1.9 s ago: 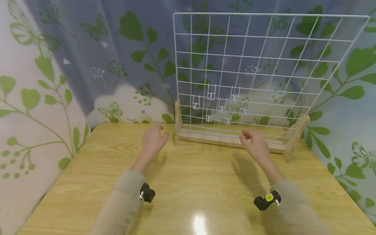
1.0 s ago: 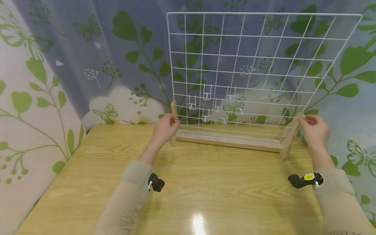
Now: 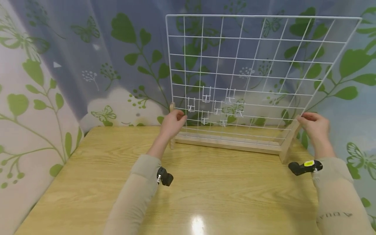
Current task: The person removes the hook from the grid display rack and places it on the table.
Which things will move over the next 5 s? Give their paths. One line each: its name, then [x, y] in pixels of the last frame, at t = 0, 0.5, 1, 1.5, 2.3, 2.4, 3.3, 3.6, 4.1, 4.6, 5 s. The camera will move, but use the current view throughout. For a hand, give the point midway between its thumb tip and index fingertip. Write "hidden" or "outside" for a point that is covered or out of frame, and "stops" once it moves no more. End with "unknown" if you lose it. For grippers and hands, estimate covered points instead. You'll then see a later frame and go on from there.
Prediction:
white wire hook: [191, 105] [191, 105] [191, 105] [192, 105] [192, 105] [192, 104] [190, 108] [187, 116] [184, 129] [178, 142] [175, 144]
left hand: [186, 115] [188, 109] [191, 106] [193, 106] [193, 105] [192, 105] [190, 109] [186, 117] [182, 131] [177, 142] [175, 146]

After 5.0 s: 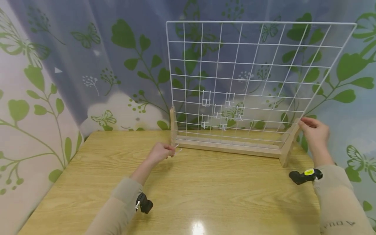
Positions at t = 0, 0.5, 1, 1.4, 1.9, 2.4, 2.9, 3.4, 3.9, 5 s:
white wire hook: [175, 148] [179, 156] [180, 163] [181, 164] [180, 165] stops
left hand: [175, 150] [177, 157] [178, 160] [179, 162] [178, 163] [177, 158] [183, 147] [188, 138] [193, 129] [196, 109]

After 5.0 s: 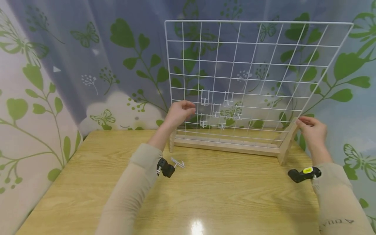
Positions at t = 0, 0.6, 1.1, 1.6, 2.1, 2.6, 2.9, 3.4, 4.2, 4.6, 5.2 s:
white wire hook: [205, 99] [205, 99] [205, 99] [206, 98] [208, 98] [208, 98] [207, 96] [206, 95] [196, 112] [196, 124] [203, 147]
left hand: [195, 108] [201, 100] [203, 98] [206, 100] [208, 100] [208, 100] [208, 98] [206, 96] [195, 115] [195, 127] [201, 149]

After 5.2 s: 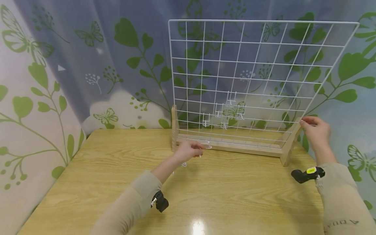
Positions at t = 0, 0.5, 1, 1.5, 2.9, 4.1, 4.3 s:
white wire hook: [205, 146] [207, 162] [205, 163] [205, 168] stops
left hand: [203, 149] [205, 162] [204, 164] [203, 166] [200, 161] [202, 125] [202, 124]

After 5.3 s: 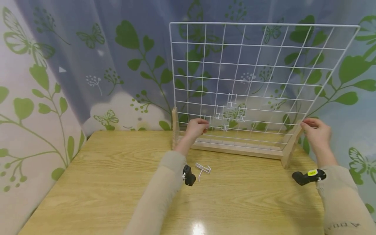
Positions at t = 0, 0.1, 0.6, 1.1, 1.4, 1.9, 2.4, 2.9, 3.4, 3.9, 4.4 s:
white wire hook: [207, 123] [207, 123] [208, 123] [209, 120] [209, 122] [203, 127] [199, 140] [189, 148] [173, 153] [167, 157] [165, 163]
left hand: [208, 124] [208, 124] [208, 123] [208, 122] [207, 124] [202, 131] [197, 142] [187, 150] [171, 154] [166, 158] [164, 163]

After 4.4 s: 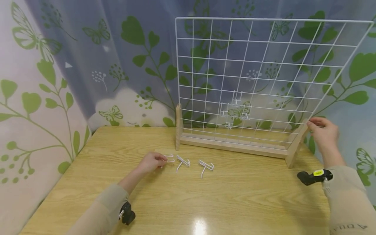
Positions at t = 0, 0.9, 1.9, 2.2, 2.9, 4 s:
left hand: [168, 159] [169, 162] [171, 156] [175, 153] [186, 139] [202, 125]

